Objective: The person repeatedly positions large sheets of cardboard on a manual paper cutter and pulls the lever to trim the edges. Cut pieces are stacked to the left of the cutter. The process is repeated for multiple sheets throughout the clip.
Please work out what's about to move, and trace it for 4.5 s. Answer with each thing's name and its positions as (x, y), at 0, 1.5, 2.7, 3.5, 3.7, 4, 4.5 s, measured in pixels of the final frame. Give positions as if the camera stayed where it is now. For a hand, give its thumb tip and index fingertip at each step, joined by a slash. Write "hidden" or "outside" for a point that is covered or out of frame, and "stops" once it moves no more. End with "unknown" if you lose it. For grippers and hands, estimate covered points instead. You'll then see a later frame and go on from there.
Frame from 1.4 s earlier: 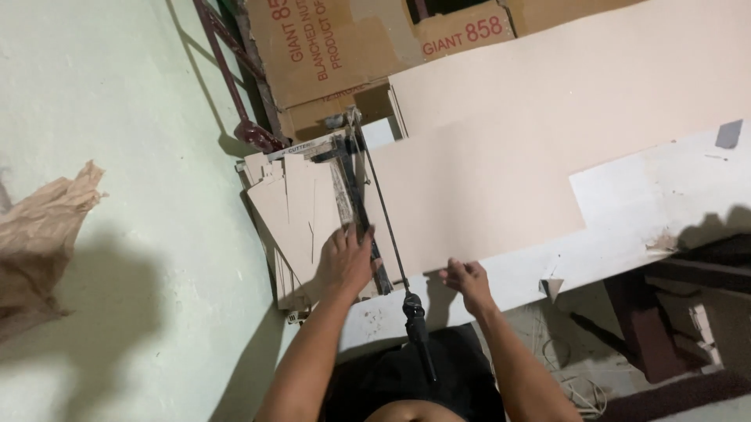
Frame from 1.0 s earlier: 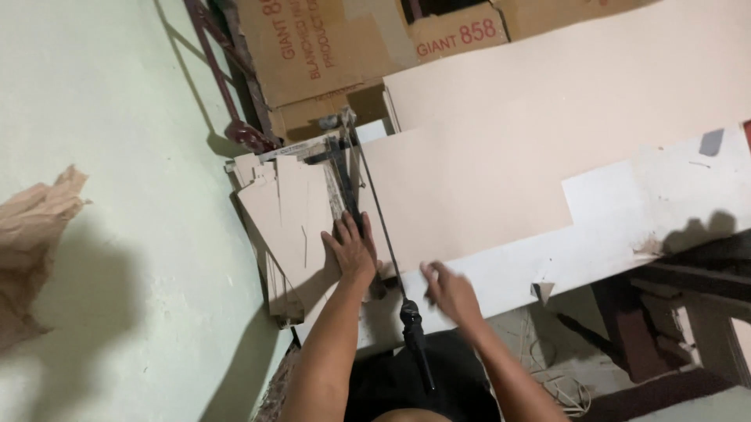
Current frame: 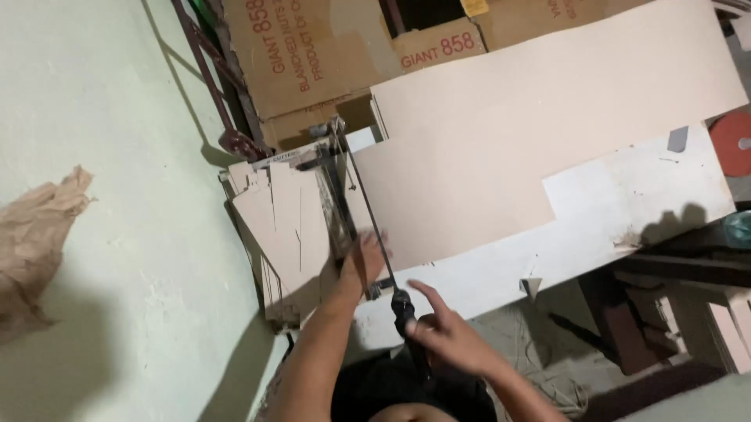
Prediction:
short beige cardboard sheet: (455, 196) (455, 196) (434, 200) (439, 203) (442, 204) (442, 220) (425, 204)
beige cardboard strip: hidden hidden hidden (360, 217) (356, 231) (320, 245) hidden
left hand: (377, 270)/(389, 257) (378, 262)/(359, 214) (379, 268)/(355, 224) (383, 268)/(386, 259) (370, 282)/(365, 288) (335, 287)/(339, 284) (376, 264)/(358, 217)
right hand: (412, 321)/(413, 286) (398, 324)/(409, 291) (421, 267)/(427, 282) (433, 296)/(427, 288) (467, 249)/(463, 260) (453, 275)/(453, 285) (430, 275)/(432, 289)

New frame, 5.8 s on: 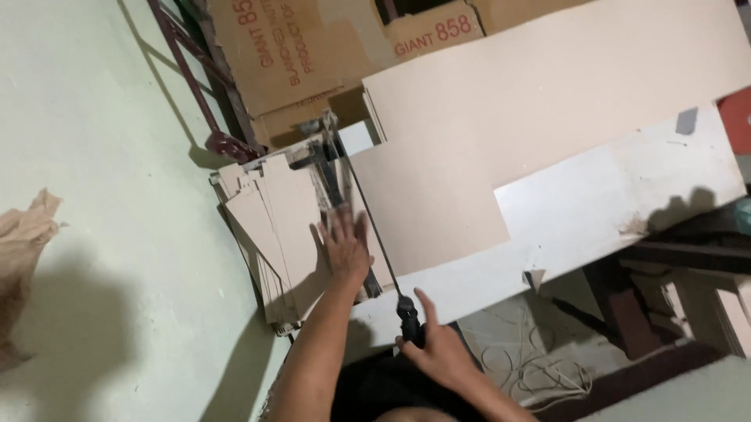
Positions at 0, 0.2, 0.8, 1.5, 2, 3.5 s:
black paper cutter lever: (407, 314) (406, 316) (406, 316) (404, 296) (408, 311) (408, 311)
short beige cardboard sheet: (427, 200) (427, 200) (415, 200) (415, 184) (416, 189) (408, 193)
beige cardboard strip: hidden (359, 216) (305, 235) hidden hidden hidden
beige cardboard strip: hidden hidden hidden (359, 212) (340, 220) hidden
left hand: (375, 260)/(362, 210) (373, 281)/(385, 269) (355, 259)/(347, 230) (372, 257)/(350, 208) (365, 278)/(362, 289) (378, 268)/(380, 272)
right hand: (401, 341)/(417, 289) (430, 283)/(433, 286) (429, 256)/(427, 269) (412, 318)/(406, 287) (451, 231)/(446, 247) (427, 267)/(429, 271)

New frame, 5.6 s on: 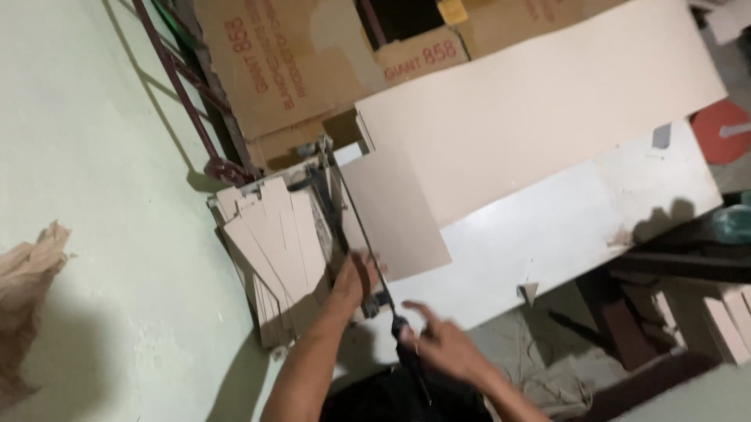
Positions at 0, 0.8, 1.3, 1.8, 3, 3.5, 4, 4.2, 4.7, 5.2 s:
short beige cardboard sheet: (397, 215) (380, 223) (390, 220) (390, 220) (375, 227) (388, 229) (385, 222) (382, 226) (380, 241) (367, 232)
beige cardboard strip: hidden hidden hidden hidden hidden (365, 241) (356, 242) (312, 267) (306, 253) hidden
left hand: (369, 255)/(370, 252) (372, 271)/(349, 231) (371, 281)/(348, 233) (350, 259)/(355, 263) (367, 280)/(345, 230) (369, 276)/(349, 228) (374, 278)/(370, 284) (347, 317)/(348, 322) (347, 287)/(349, 274) (366, 269)/(345, 241)
right hand: (410, 329)/(413, 297) (434, 261)/(429, 240) (399, 353)/(404, 311) (415, 297)/(420, 278) (387, 355)/(406, 306) (404, 338)/(408, 306) (411, 279)/(418, 275) (398, 282)/(420, 265) (405, 289)/(409, 291) (394, 276)/(399, 275)

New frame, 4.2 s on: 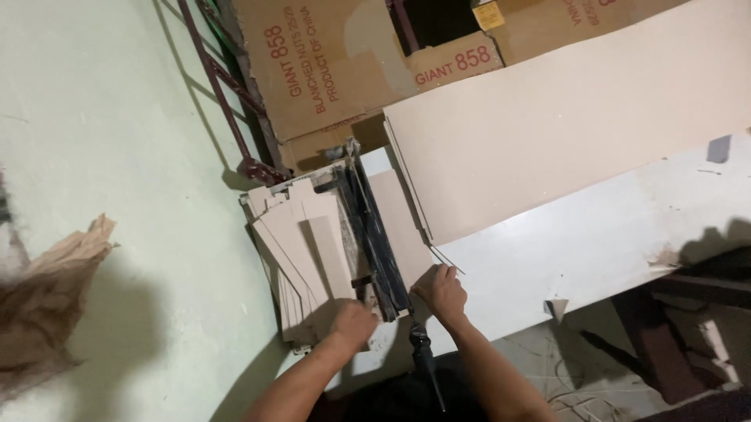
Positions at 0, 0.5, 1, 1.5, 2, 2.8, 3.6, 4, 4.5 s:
black paper cutter lever: (420, 342) (420, 342) (420, 342) (416, 325) (422, 340) (422, 340) (414, 333) (418, 326) (422, 340)
short beige cardboard sheet: (404, 231) (401, 246) (387, 236) (395, 231) (395, 231) (388, 238) (375, 238) (373, 230) (365, 241)
beige cardboard strip: hidden hidden hidden (377, 242) (373, 239) (327, 245) hidden hidden hidden
left hand: (364, 319)/(365, 324) (365, 290)/(368, 277) (384, 273)/(365, 244) (386, 278)/(367, 228) (392, 297)/(388, 299) (364, 281)/(371, 266) (384, 273)/(359, 239) (387, 271)/(367, 224) (387, 301)/(391, 295)
right hand: (416, 288)/(440, 272) (423, 295)/(427, 298) (412, 281)/(418, 280) (411, 337)/(420, 312) (421, 283)/(427, 286) (411, 270)/(407, 256) (394, 350)/(419, 303) (414, 353)/(422, 312) (425, 351)/(427, 316)

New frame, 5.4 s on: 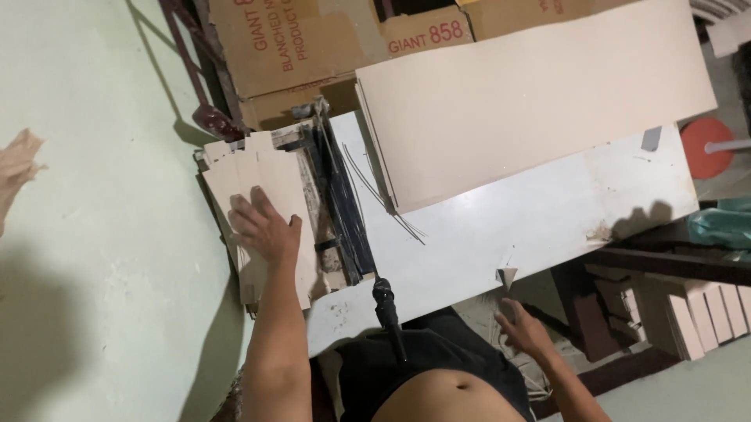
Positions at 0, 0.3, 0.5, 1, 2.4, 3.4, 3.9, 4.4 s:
long beige cardboard sheet: (534, 100) (534, 100) (534, 100) (534, 95) (505, 159) (521, 164) (521, 164) (534, 166)
beige cardboard strip: hidden hidden hidden hidden hidden (343, 203) (333, 207) (292, 213)
left hand: (301, 217)/(252, 189) (311, 198)/(270, 177) (390, 170)/(365, 145) (419, 185)/(388, 176) (352, 228)/(332, 195) (348, 237)/(330, 185) (355, 262)/(352, 265) (312, 265)/(319, 254)
right hand: (495, 314)/(502, 300) (472, 272)/(478, 262) (458, 209)/(467, 208) (468, 169)/(464, 185) (409, 235)/(407, 243) (382, 313)/(382, 277) (376, 256)/(375, 253) (431, 231)/(428, 241)

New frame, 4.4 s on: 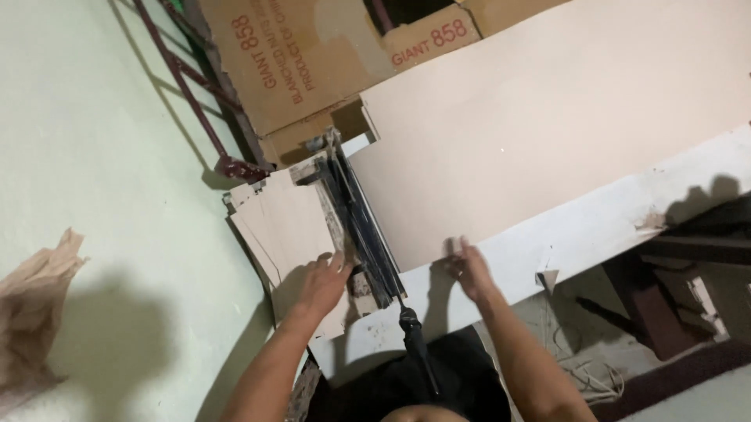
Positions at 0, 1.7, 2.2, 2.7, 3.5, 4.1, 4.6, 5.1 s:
long beige cardboard sheet: (557, 164) (533, 172) (553, 178) (524, 167) (532, 166) (508, 163) (507, 157) (507, 157)
beige cardboard strip: hidden (370, 239) (309, 246) hidden hidden hidden hidden hidden
left hand: (342, 294)/(348, 282) (377, 268)/(377, 229) (330, 305)/(335, 298) (379, 262)/(352, 221) (368, 254)/(381, 254) (376, 262)/(353, 229) (378, 268)/(355, 219) (371, 246)/(363, 259)
right hand: (457, 243)/(457, 253) (402, 353)/(418, 298) (473, 251)/(478, 263) (436, 257)/(440, 279) (442, 276)/(449, 272) (440, 256)/(439, 266) (404, 340)/(412, 301) (431, 278)/(432, 284)

